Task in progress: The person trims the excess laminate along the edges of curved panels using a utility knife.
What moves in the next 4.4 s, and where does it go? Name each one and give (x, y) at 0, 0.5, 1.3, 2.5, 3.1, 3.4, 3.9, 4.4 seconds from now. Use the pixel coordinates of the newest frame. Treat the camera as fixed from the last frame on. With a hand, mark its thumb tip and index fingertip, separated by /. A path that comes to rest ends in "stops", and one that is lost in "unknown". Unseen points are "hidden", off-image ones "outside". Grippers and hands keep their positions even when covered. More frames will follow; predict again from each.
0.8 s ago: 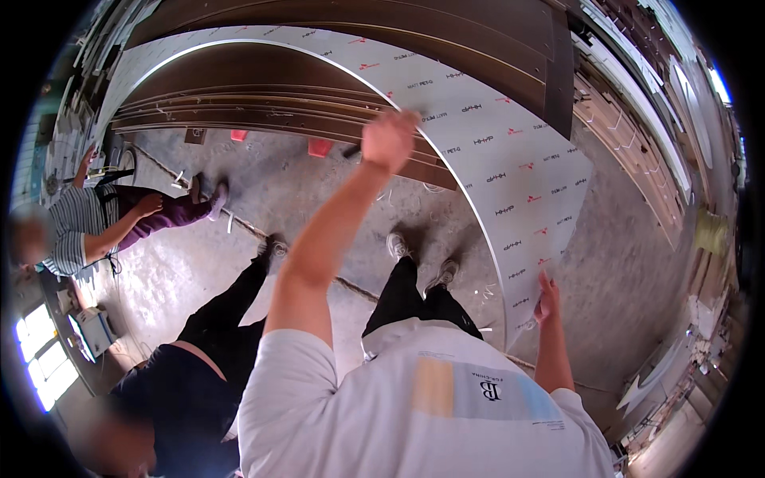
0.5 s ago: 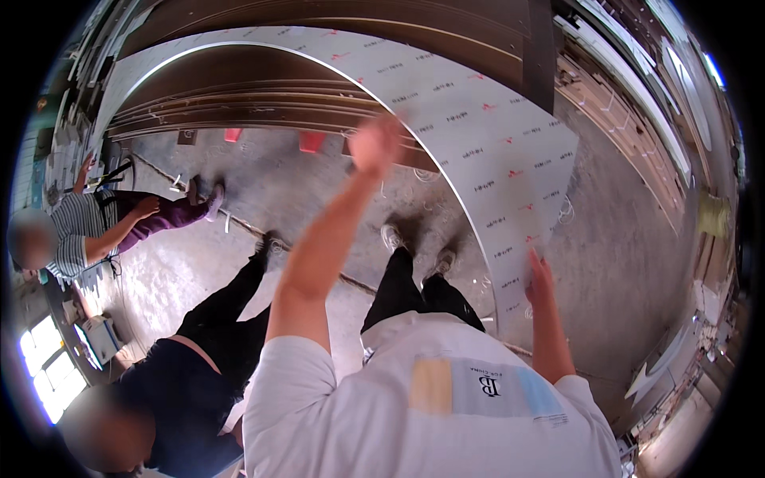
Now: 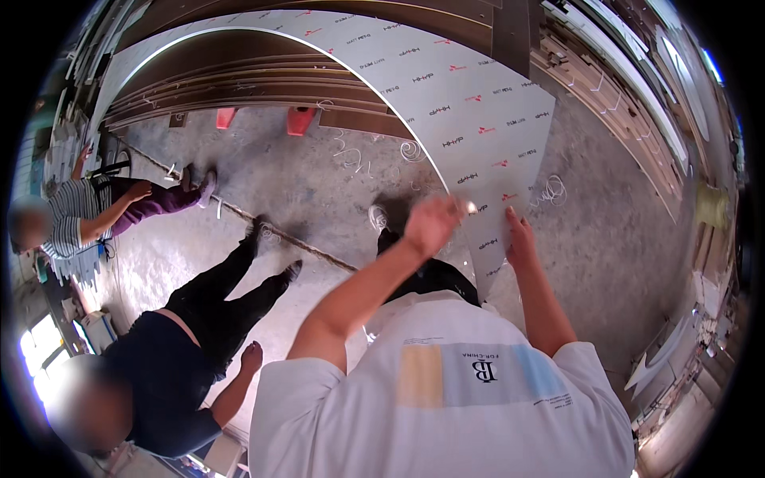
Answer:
utility knife: (464, 208) (434, 146) (416, 265) (305, 202) (221, 206) (194, 214) (155, 210) (140, 183)
curved white laminated panel: (356, 43) (405, 71) (359, 15) outside (157, 23) (157, 23) (157, 23) (178, 23)
left hand: (448, 220)/(460, 208) (447, 153)/(439, 165) (431, 265)/(422, 264) (321, 200)/(322, 207) (230, 200)/(233, 206) (195, 204)/(199, 207) (158, 197)/(162, 200) (142, 177)/(147, 181)
right hand: (511, 209)/(505, 205) (515, 182)/(508, 179) (527, 154)/(519, 151) (531, 89)/(549, 99) (295, 46)/(300, 42) (207, 90)/(213, 90) (152, 80)/(157, 77) (186, 26)/(187, 9)

